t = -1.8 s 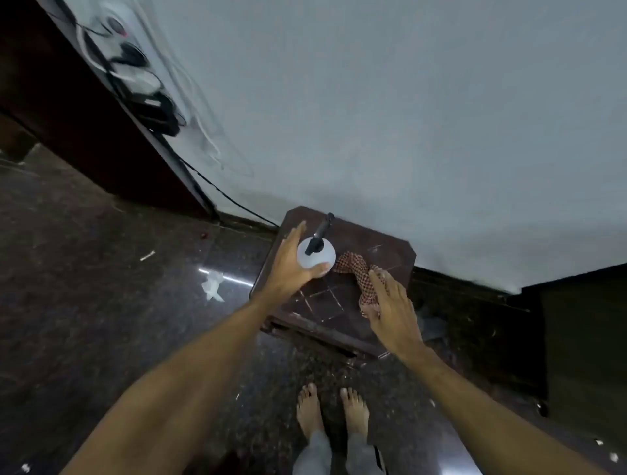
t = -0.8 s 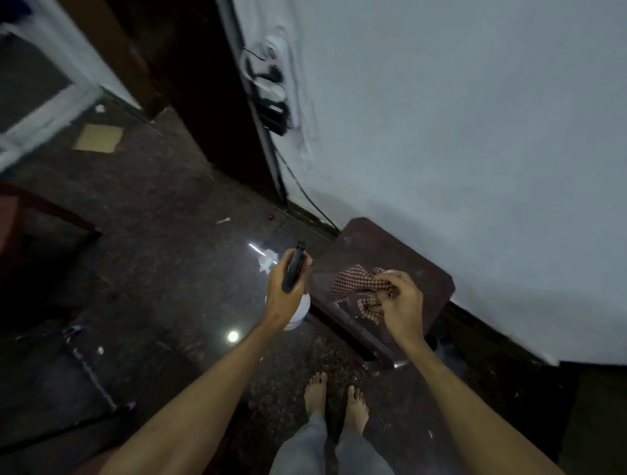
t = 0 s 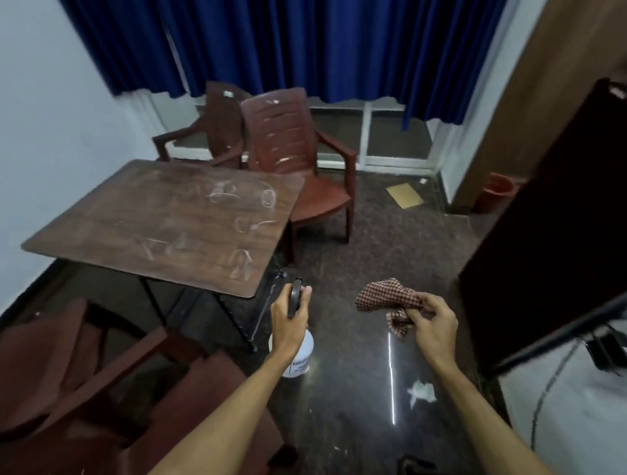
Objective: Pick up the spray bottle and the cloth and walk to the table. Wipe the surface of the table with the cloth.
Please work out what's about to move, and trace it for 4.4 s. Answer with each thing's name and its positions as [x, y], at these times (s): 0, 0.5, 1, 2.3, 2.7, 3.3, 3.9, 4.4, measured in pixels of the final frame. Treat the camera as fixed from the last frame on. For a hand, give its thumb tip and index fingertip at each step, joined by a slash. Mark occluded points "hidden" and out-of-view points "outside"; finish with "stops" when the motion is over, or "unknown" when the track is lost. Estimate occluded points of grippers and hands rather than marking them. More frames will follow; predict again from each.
white spray bottle with black nozzle: [294, 335] [288, 276] [296, 238] [244, 222] [221, 235] [234, 277] [218, 315] [219, 329]
red checkered cloth: [389, 301] [339, 219] [324, 177] [259, 196] [252, 205] [251, 235] [243, 241] [216, 282]
left hand: [306, 285]/[305, 299] [289, 232]/[288, 242] [295, 206]/[295, 213] [243, 196]/[241, 206] [224, 207]/[223, 217] [232, 243]/[232, 254] [219, 277]/[217, 284] [219, 288]/[217, 296]
right hand: [408, 312]/[409, 297] [353, 219]/[350, 208] [337, 175]/[334, 169] [266, 208]/[255, 201] [253, 218]/[249, 212] [268, 255]/[248, 244] [250, 260]/[240, 249] [245, 296]/[218, 288]

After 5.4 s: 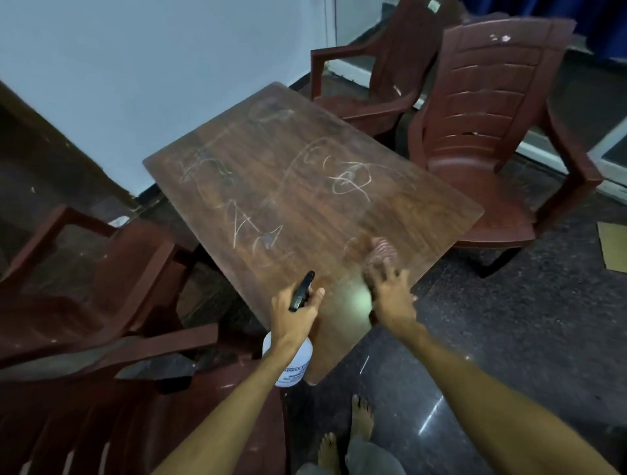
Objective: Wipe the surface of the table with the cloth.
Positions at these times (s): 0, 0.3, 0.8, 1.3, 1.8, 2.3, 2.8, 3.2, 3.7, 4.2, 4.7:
white spray bottle with black nozzle: [292, 341] [313, 302] [310, 244] [303, 214] [302, 196] [304, 182] [287, 156] [274, 149] [278, 164] [250, 220] [222, 212]
red checkered cloth: [381, 258] [405, 235] [421, 216] [362, 183] [407, 179] [389, 174] [365, 148] [336, 132] [386, 171] [364, 206] [347, 190]
left hand: [321, 290]/[314, 301] [345, 258]/[336, 270] [348, 214]/[334, 221] [341, 189]/[330, 196] [337, 172]/[328, 177] [337, 159]/[328, 166] [321, 136]/[308, 139] [304, 129]/[296, 134] [308, 144]/[300, 149] [289, 196]/[272, 201] [259, 186]/[247, 190]
right hand: [384, 297]/[372, 266] [404, 269]/[399, 241] [415, 243]/[416, 219] [367, 205]/[357, 187] [396, 205]/[401, 184] [384, 202]/[386, 176] [361, 174]/[363, 152] [336, 160]/[335, 139] [372, 201]/[379, 178] [358, 240]/[359, 211] [331, 219]/[337, 198]

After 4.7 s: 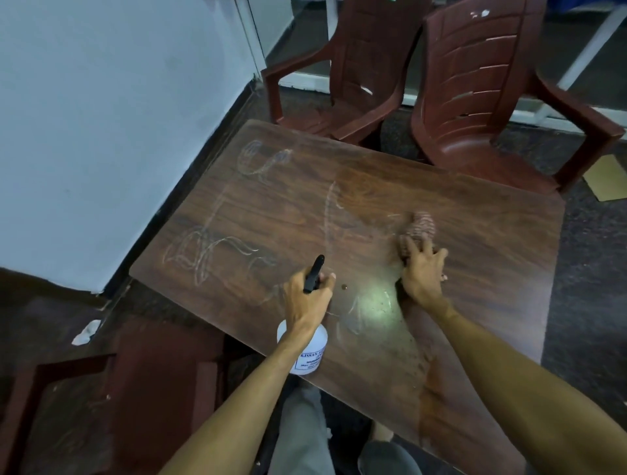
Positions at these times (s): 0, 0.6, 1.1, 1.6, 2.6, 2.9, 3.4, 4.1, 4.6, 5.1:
white spray bottle with black nozzle: [306, 327] [246, 277] [210, 266] [196, 232] [200, 189] [194, 176] [205, 178] [258, 185] [233, 176] [194, 181]
red checkered cloth: [418, 233] [367, 209] [304, 212] [310, 178] [264, 142] [244, 129] [302, 135] [371, 154] [289, 132] [252, 122]
left hand: [334, 274]/[327, 287] [279, 234]/[268, 249] [241, 224]/[228, 238] [221, 194]/[210, 203] [219, 154]/[216, 158] [212, 142]/[209, 147] [228, 145]/[224, 151] [290, 154]/[282, 160] [255, 143]/[251, 147] [211, 147]/[207, 152]
right hand: [414, 274]/[405, 244] [364, 244]/[363, 218] [311, 247]/[302, 220] [305, 210]/[305, 188] [270, 167]/[258, 149] [252, 155]/[242, 139] [303, 164]/[301, 147] [358, 185]/[362, 162] [290, 159]/[282, 140] [260, 144]/[250, 130]

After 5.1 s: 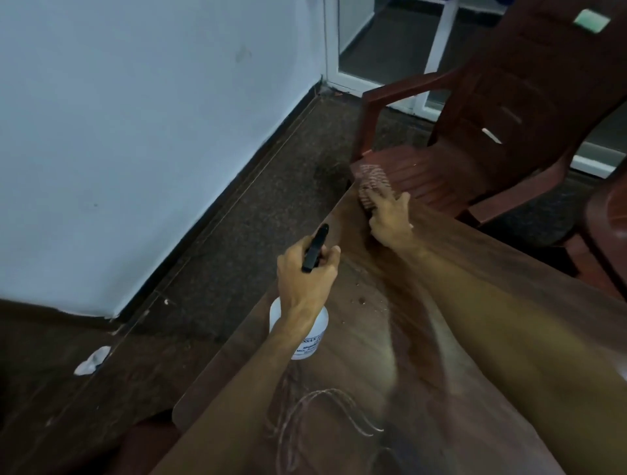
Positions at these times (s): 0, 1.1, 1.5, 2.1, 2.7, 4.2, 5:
white spray bottle with black nozzle: [303, 305] outside outside outside outside outside outside
red checkered cloth: [373, 186] [620, 448] [519, 424] [320, 335] [228, 370] [167, 402] [300, 401]
left hand: [335, 247]/[330, 258] outside outside [249, 438]/[237, 474] [201, 436]/[203, 432] outside outside
right hand: [380, 221]/[366, 195] outside/[602, 455] outside/[503, 426] [345, 387]/[316, 346] [261, 423]/[225, 389] [202, 443]/[164, 417] outside/[303, 416]

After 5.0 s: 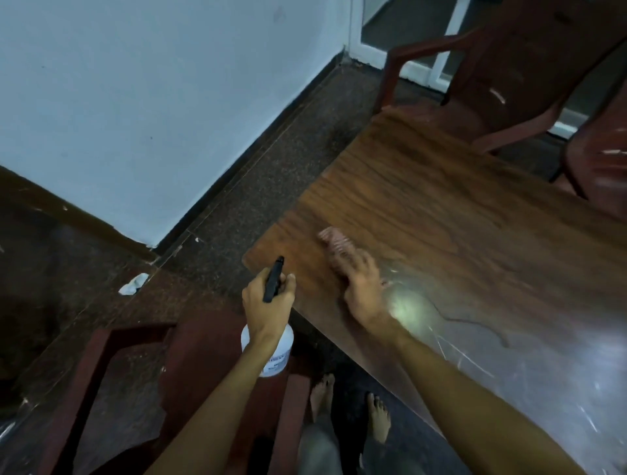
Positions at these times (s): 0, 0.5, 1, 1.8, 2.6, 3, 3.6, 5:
white spray bottle with black nozzle: [269, 329] [363, 395] [331, 406] [284, 386] outside outside [399, 384] [587, 390]
red checkered cloth: [338, 247] [554, 372] [456, 369] [395, 328] outside outside [448, 303] [599, 355]
left hand: [291, 276]/[288, 288] [405, 346]/[395, 362] [381, 361]/[365, 384] [326, 341]/[320, 354] outside outside [445, 335]/[438, 349] outside
right hand: [360, 295]/[339, 258] [540, 413]/[541, 365] [459, 415]/[456, 363] [395, 377]/[395, 331] outside outside [449, 360]/[447, 305] [615, 411]/[600, 352]

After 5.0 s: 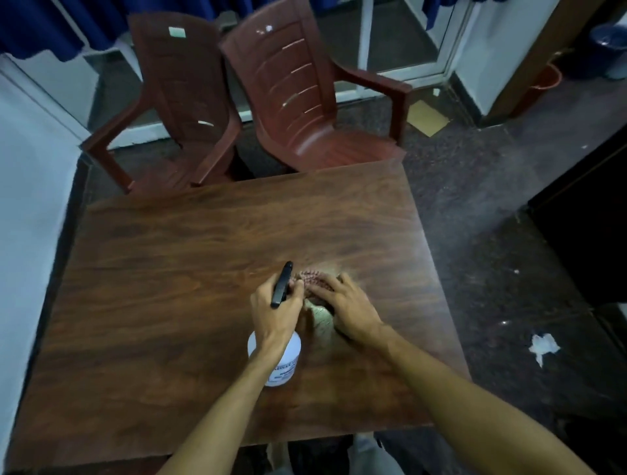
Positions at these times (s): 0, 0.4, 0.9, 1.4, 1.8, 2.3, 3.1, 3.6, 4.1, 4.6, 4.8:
white spray bottle with black nozzle: [276, 337] [307, 302] [293, 276] [249, 233] [287, 223] [339, 268] [290, 380] [269, 446] [314, 452] [377, 407] [391, 401]
red checkered cloth: [313, 284] [350, 252] [360, 187] [280, 181] [372, 162] [395, 177] [313, 270] [307, 361] [395, 366] [412, 277] [417, 284]
left hand: [299, 284]/[296, 295] [327, 253]/[324, 263] [308, 230]/[306, 239] [265, 193]/[262, 198] [306, 185]/[303, 191] [356, 223]/[355, 232] [303, 315]/[301, 333] [290, 372]/[286, 392] [332, 382]/[332, 399] [394, 345]/[394, 358] [405, 342]/[405, 354]
right hand: [346, 310]/[311, 282] [383, 278]/[352, 251] [373, 219]/[358, 185] [303, 203]/[281, 178] [385, 191]/[374, 162] [410, 204]/[394, 181] [329, 298]/[308, 277] [330, 394]/[296, 364] [427, 409]/[399, 371] [442, 308]/[415, 282] [450, 318]/[419, 292]

